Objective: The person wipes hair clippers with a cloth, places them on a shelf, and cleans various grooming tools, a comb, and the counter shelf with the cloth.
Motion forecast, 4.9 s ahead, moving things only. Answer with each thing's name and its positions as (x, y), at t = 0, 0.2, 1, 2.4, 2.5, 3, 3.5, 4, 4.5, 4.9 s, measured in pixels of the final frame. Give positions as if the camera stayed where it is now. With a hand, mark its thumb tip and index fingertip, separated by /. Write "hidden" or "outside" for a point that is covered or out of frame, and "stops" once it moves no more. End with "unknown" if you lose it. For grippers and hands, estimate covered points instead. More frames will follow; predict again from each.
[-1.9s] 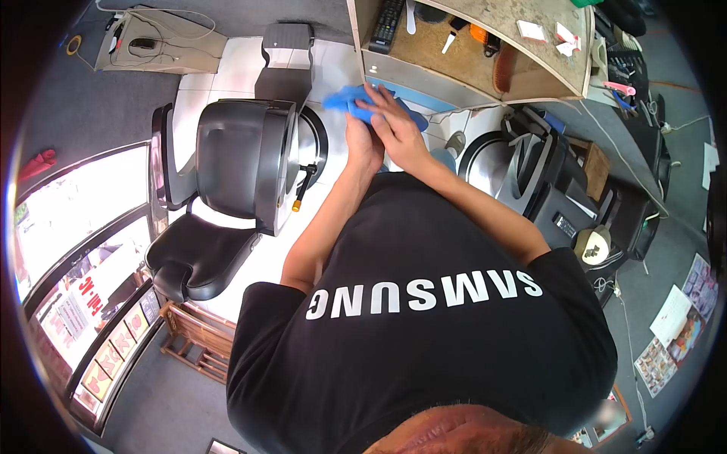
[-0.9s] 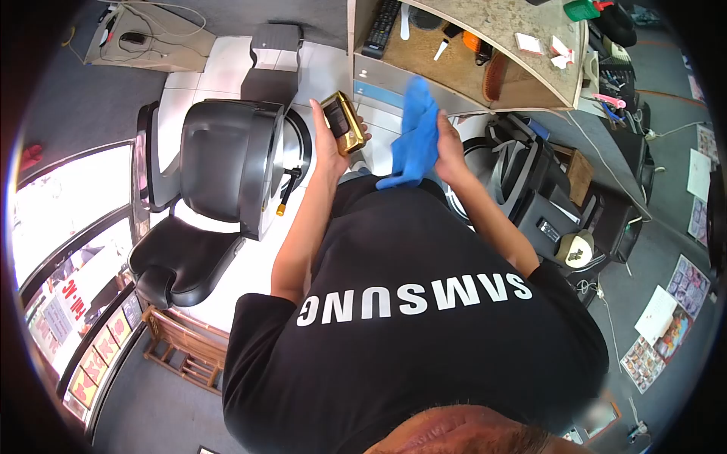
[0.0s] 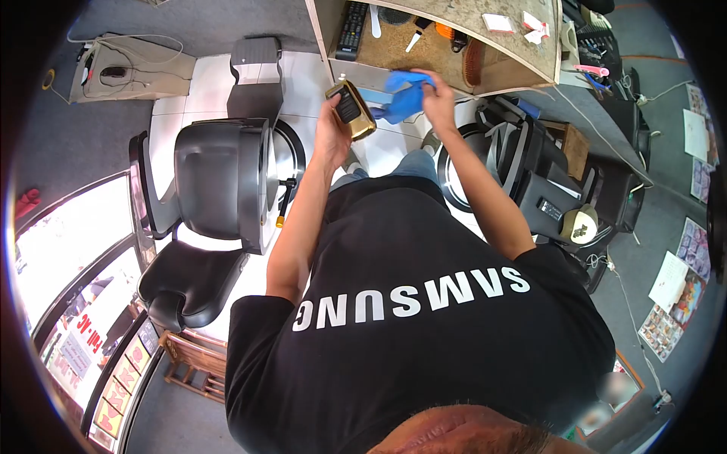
blue cloth: (403, 96) (433, 107) (419, 154) (387, 122) (420, 98) (372, 84) (430, 118) (457, 99) (397, 147) (434, 171)
gold and black foil shaver: (351, 110) (354, 98) (394, 36) (387, 38) stops
left hand: (338, 95)/(355, 96) (344, 87)/(350, 85) (403, 52)/(377, 30) (366, 111)/(367, 119) (356, 127)/(348, 120) (335, 152)/(337, 158) (300, 172)/(310, 184) (312, 181)/(296, 172) (382, 145)/(373, 133) (352, 168)/(349, 175)
right hand: (425, 90)/(418, 75) (455, 92)/(454, 75) (425, 117)/(428, 128) (385, 109)/(396, 89) (423, 86)/(440, 74) (385, 93)/(374, 77) (443, 117)/(428, 114) (436, 110)/(431, 106) (395, 143)/(387, 122) (436, 168)/(437, 161)

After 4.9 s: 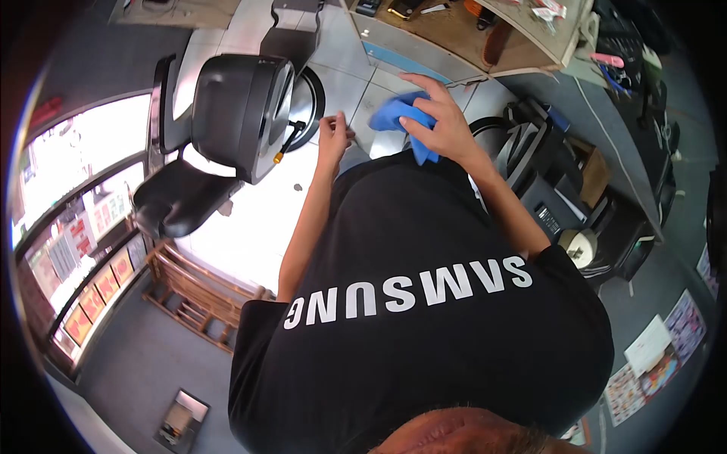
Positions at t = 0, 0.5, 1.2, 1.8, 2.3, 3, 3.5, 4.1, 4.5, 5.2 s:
blue cloth: (407, 120) (437, 129) (426, 53) (446, 59) (426, 46) (449, 51) (483, 73) (467, 69) (427, 155) (644, 254)
wooden brush with brown bristles: (496, 43) (496, 43) (496, 43) (496, 43) (496, 43) (496, 43) (497, 33) (493, 36) (463, 92) (594, 97)
left hand: (342, 111)/(342, 119) (264, 96)/(241, 89) (273, 118)/(241, 101) (273, 118)/(242, 101) (271, 119)/(241, 104) (271, 117)/(244, 103) (272, 117)/(244, 103) (271, 117)/(243, 101) (273, 115)/(242, 100) (280, 106)/(257, 95)
right hand: (408, 117)/(413, 112) (457, 119)/(460, 120) (437, 50)/(444, 48) (462, 60)/(465, 60) (439, 25)/(447, 26) (437, 17)/(452, 19) (478, 40)/(502, 46) (469, 38)/(476, 47) (442, 121)/(448, 126) (680, 270)/(681, 259)

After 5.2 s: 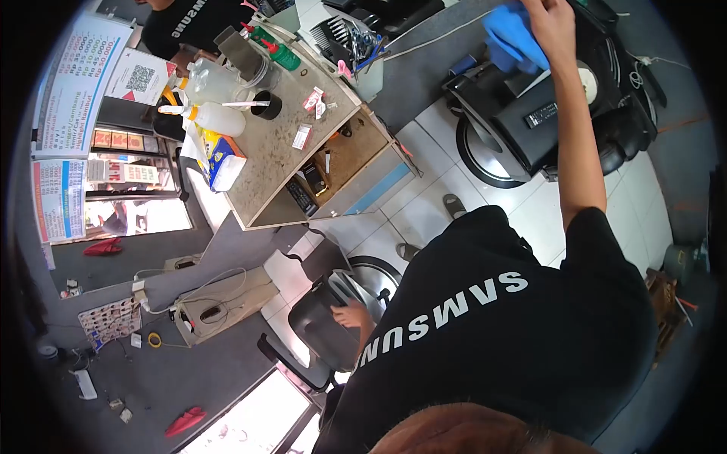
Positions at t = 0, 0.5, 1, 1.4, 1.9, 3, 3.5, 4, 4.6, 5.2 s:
blue cloth: (513, 39) outside (418, 2) (401, 5) (422, 185) (379, 186) (374, 157) (360, 175) (336, 262) (339, 283)
wooden brush with brown bristles: (370, 91) (371, 5) (342, 21) (324, 32) stops
left hand: (350, 300)/(330, 308) (407, 275)/(388, 285) unknown

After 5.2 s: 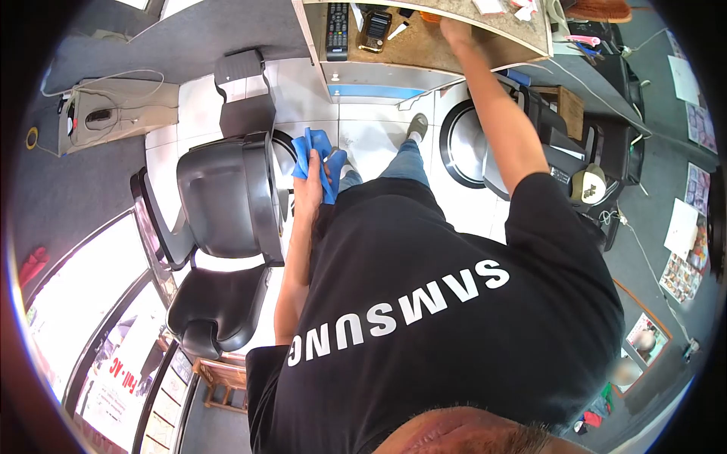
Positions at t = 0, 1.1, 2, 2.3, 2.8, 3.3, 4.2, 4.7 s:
blue cloth: (319, 162) (445, 127) (498, 137) (483, 142) (457, 151) (462, 147) (445, 142) (454, 142)
dark hair clipper: hidden (494, 123) (510, 123) (486, 117) (506, 77) (487, 51) (485, 57) (485, 61)
left hand: (315, 149)/(327, 164) (452, 114)/(444, 109) (498, 129)/(491, 116) (483, 133)/(477, 124) (455, 139)/(446, 132) (462, 139)/(450, 132) (445, 152)/(439, 132) (454, 137)/(443, 130)
right hand: (439, 12)/(446, 10) (494, 145)/(487, 130) (513, 132)/(507, 134) (484, 122)/(487, 126) (511, 72)/(498, 73) (492, 42)/(481, 44) (491, 55)/(474, 52) (489, 57)/(476, 59)

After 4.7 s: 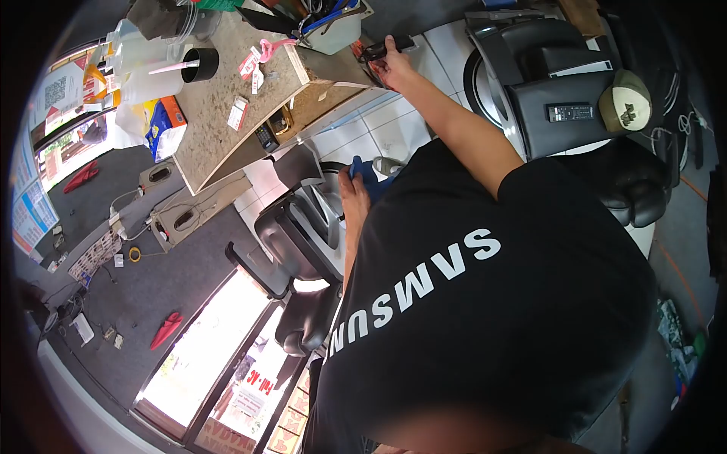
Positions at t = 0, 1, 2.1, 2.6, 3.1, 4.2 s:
dark hair clipper: (384, 48) (383, 48) (370, 58) (372, 60) stops
left hand: (358, 176)/(354, 169) (363, 178)/(359, 170) (360, 182)/(358, 175) (363, 180)/(361, 174) (367, 180)/(365, 173) (339, 177)/(342, 172)
right hand: (388, 38)/(379, 50) (389, 35)/(373, 49) (371, 46)/(369, 63) (378, 47)/(384, 69) (385, 35)/(392, 20) (372, 74)/(375, 63)

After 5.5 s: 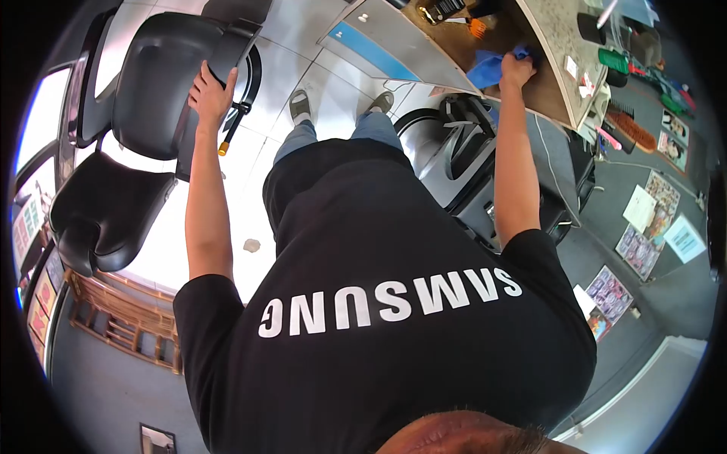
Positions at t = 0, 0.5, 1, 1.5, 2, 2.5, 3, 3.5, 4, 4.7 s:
blue cloth: (488, 68) (493, 66) (499, 56) (506, 55) (487, 89) (494, 58) (478, 71) (446, 62) (395, 93) (324, 102)
left hand: (236, 71)/(203, 63) (235, 71)/(204, 63) (236, 71)/(204, 63) (236, 72)/(204, 64) (236, 72)/(204, 63) (235, 72)/(204, 63) (236, 72)/(204, 62) (235, 70)/(203, 61) (379, 88)/(381, 70) (314, 82)/(331, 94)
right hand: (511, 51)/(516, 52) (497, 37)/(505, 34) (499, 33)/(508, 29) (505, 30)/(515, 26) (490, 65)/(495, 61) (479, 67)/(483, 60) (463, 84)/(472, 74) (448, 75)/(453, 61) (409, 87)/(401, 73) (467, 37)/(475, 35)

